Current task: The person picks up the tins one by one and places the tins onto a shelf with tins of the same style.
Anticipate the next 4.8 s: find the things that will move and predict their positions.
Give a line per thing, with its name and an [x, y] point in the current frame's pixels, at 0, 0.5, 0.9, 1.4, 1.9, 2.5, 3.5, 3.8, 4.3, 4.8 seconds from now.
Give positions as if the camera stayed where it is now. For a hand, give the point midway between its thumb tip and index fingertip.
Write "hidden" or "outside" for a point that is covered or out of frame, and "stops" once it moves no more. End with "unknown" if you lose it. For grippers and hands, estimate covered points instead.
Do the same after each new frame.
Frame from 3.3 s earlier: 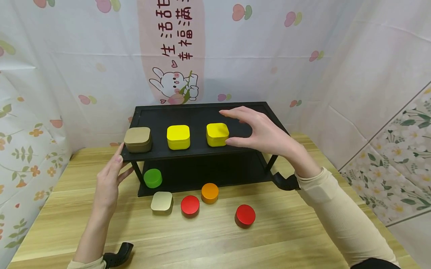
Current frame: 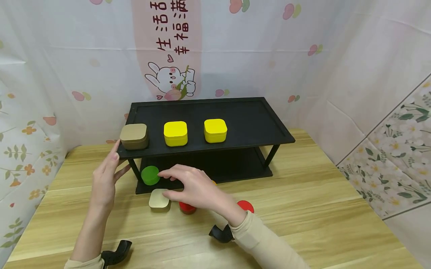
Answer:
gold square tin: [160, 200] [160, 200] [160, 200] [160, 200] [160, 201] [160, 200] [166, 196] [173, 196] [190, 190] [205, 184]
right hand: [163, 185] [161, 190] [158, 194] [156, 201] [157, 202] [157, 200] [163, 196] [171, 194] [186, 190] [203, 184]

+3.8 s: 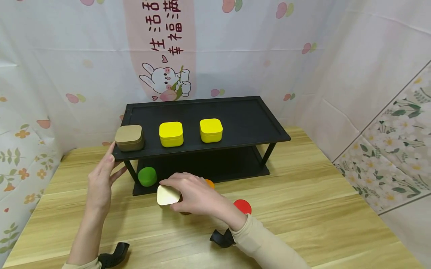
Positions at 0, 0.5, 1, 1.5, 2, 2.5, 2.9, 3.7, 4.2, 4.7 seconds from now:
gold square tin: [169, 197] [186, 190] [201, 183] [214, 178] [232, 168] [245, 157] [252, 149] [253, 131] [251, 127] [248, 127]
right hand: [167, 195] [182, 190] [199, 184] [213, 179] [231, 168] [245, 157] [252, 149] [253, 130] [251, 125] [248, 125]

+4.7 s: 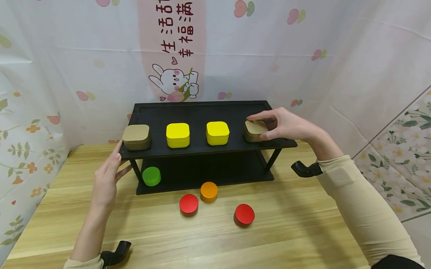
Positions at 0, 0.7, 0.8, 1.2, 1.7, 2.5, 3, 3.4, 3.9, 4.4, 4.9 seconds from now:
right hand: [255, 129] [255, 129] [255, 129] [255, 128] [257, 124] [263, 126] [266, 132] [259, 143] [247, 156] [226, 167] [214, 173]

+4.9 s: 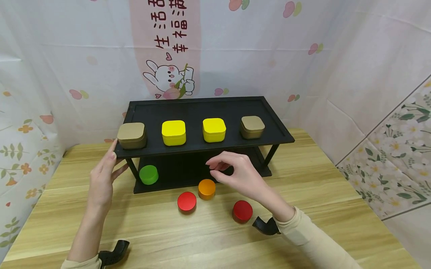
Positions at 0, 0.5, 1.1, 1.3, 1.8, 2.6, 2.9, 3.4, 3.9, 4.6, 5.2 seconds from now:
orange round tin: [207, 189] [207, 189] [207, 189] [207, 189] [207, 189] [206, 188] [207, 188] [205, 186] [201, 179] [188, 170] [181, 168]
right hand: [211, 171] [204, 176] [203, 182] [203, 183] [205, 188] [206, 190] [206, 190] [205, 189] [201, 180] [188, 170] [182, 168]

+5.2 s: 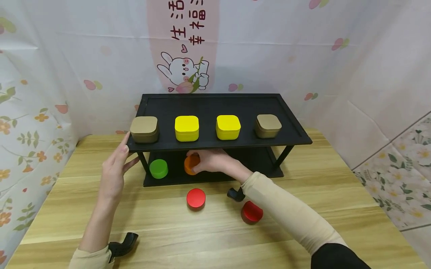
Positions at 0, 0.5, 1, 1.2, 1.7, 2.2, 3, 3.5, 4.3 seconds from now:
right hand: [192, 164] [189, 164] [188, 166] [187, 166] [187, 166] [186, 165] [195, 161] [212, 167] [230, 178]

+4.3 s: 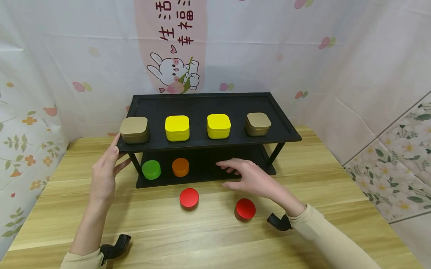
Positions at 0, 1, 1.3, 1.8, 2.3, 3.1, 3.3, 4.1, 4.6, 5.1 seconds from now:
red round tin: [245, 210] [245, 210] [245, 210] [245, 210] [245, 209] [244, 202] [243, 199] [232, 186] [224, 179] [219, 174]
right hand: [222, 177] [239, 198] [243, 204] [244, 210] [244, 212] [243, 204] [242, 201] [232, 187] [223, 181] [219, 176]

